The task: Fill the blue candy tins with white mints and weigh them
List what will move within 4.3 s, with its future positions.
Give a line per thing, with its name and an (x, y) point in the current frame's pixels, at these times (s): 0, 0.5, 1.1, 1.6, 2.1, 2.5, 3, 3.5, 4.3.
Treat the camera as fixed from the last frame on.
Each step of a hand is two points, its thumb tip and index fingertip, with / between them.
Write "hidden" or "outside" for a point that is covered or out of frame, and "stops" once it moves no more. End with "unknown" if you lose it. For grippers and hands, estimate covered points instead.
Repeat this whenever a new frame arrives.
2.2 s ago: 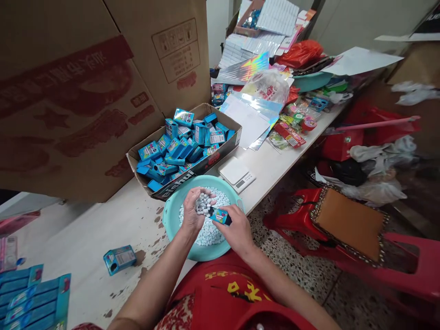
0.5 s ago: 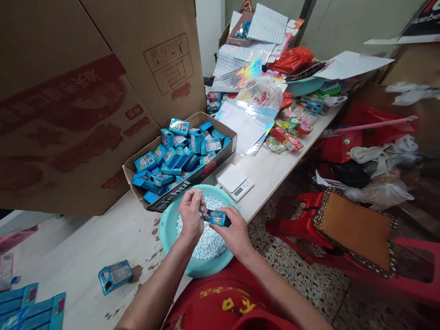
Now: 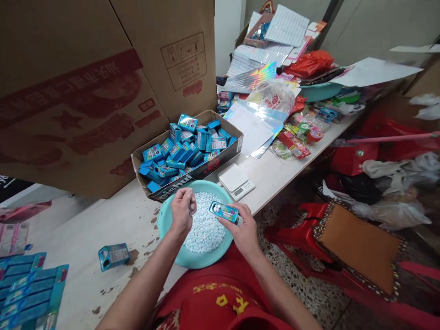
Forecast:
blue candy tin: (225, 213) (241, 180) (237, 170) stops
blue candy tin: hidden hidden (166, 147) (253, 205) (238, 225) (242, 199) (212, 206) (213, 203) (211, 203)
left hand: (194, 190)/(193, 194) (184, 172)/(184, 168) (171, 152)/(162, 151) (238, 210)/(235, 206) (225, 217)/(219, 215) (216, 208)/(217, 212) (185, 187)/(191, 194) (189, 183)/(193, 195) (190, 182)/(193, 189)
right hand: (219, 217)/(225, 206) (240, 179)/(243, 174) (250, 165)/(253, 158) (256, 203)/(256, 200) (238, 222)/(239, 215) (236, 202)/(242, 195) (210, 210)/(210, 201) (210, 208)/(207, 200) (209, 206)/(207, 198)

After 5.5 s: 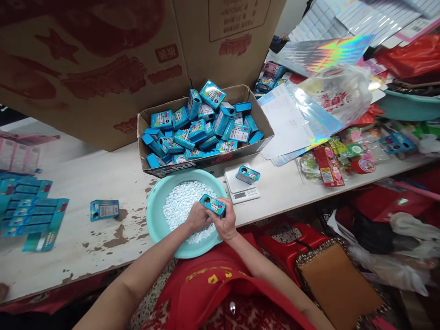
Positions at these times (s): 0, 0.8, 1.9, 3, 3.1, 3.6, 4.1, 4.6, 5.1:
blue candy tin: (212, 205) (199, 212) (195, 206) (205, 207) (210, 207) (288, 223) (283, 217) (274, 214) (276, 216)
left hand: (214, 214)/(212, 212) (176, 192)/(178, 197) (177, 184)/(180, 189) (167, 182)/(174, 180) (177, 176)/(180, 176) (246, 177)/(252, 165) (216, 186)/(215, 189) (198, 203)/(198, 209) (227, 158)/(226, 168)
right hand: (209, 210)/(216, 201) (195, 216)/(196, 207) (195, 210)/(195, 200) (203, 216)/(207, 201) (211, 216)/(214, 201) (287, 225)/(293, 219) (282, 217)/(288, 213) (274, 214)/(281, 209) (277, 217)/(282, 213)

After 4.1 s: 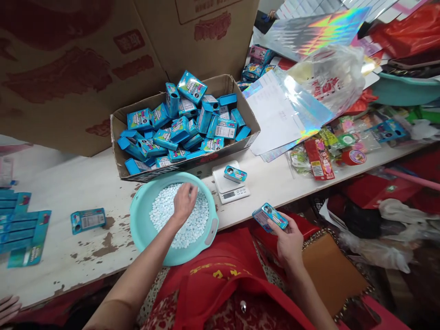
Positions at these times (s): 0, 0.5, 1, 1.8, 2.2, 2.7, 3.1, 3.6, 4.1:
blue candy tin: (270, 218) (262, 215) (263, 218) (273, 216) stops
left hand: (202, 190)/(201, 192) (184, 208)/(185, 214) (209, 161)/(208, 172) (223, 141)/(226, 157) (221, 143)/(225, 158) (218, 143)/(225, 158) (212, 145)/(221, 157) (184, 172)/(186, 181) (216, 173)/(218, 176)

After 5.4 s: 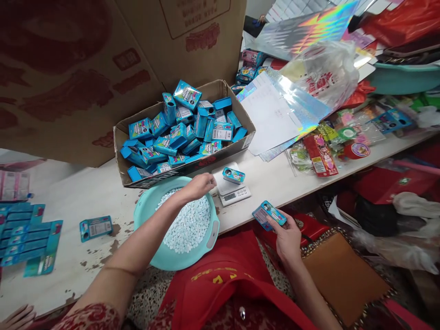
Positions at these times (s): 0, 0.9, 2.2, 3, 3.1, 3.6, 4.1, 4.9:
blue candy tin: (234, 175) (234, 175) (234, 175) (133, 226) (111, 236) (109, 241) stops
blue candy tin: (269, 215) (271, 216) (268, 216) (236, 178) (235, 176) (235, 177) (234, 176) (191, 220)
left hand: (212, 186)/(214, 187) (211, 180)/(209, 179) (215, 188)/(217, 181) unknown
right hand: (269, 216)/(276, 211) (272, 215)/(279, 211) (267, 217)/(275, 211) (230, 181)/(236, 172) (230, 184)/(239, 170) (262, 198)/(264, 196) (228, 181)/(235, 171) (182, 227)/(181, 216)

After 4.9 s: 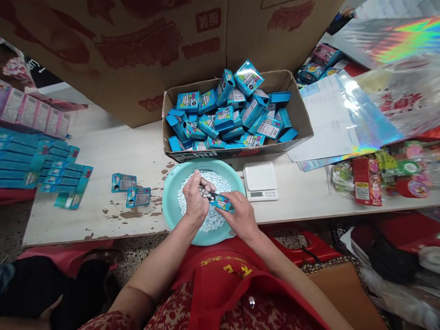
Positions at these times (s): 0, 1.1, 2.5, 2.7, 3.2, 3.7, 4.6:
blue candy tin: (220, 202) (219, 200) (269, 173) stops
blue candy tin: hidden hidden (210, 127) (214, 162) (251, 226) (231, 224) (217, 206)
left hand: (198, 170)/(204, 185) (199, 168)/(205, 183) (203, 127)/(201, 120) (205, 160)/(208, 154) (220, 189)/(221, 183) (211, 224)/(211, 219) (202, 179)/(202, 186)
right hand: (216, 206)/(217, 195) (215, 204)/(216, 192) (277, 190)/(289, 179) (257, 193)/(264, 180) (255, 218)/(256, 210) (232, 215)/(235, 213) (212, 210)/(214, 200)

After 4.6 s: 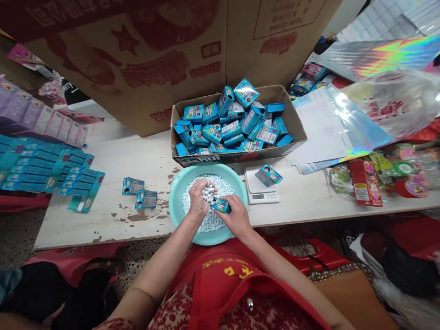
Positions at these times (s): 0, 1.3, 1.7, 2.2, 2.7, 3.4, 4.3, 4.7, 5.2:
blue candy tin: (221, 205) (224, 203) (222, 205) (225, 205) (229, 198) (219, 205) (223, 201) stops
right hand: (217, 209)/(218, 199) (217, 207)/(219, 198) (218, 207)/(220, 197) (221, 210)/(224, 199) (225, 202)/(229, 192) (215, 209)/(216, 199) (217, 206)/(219, 196) stops

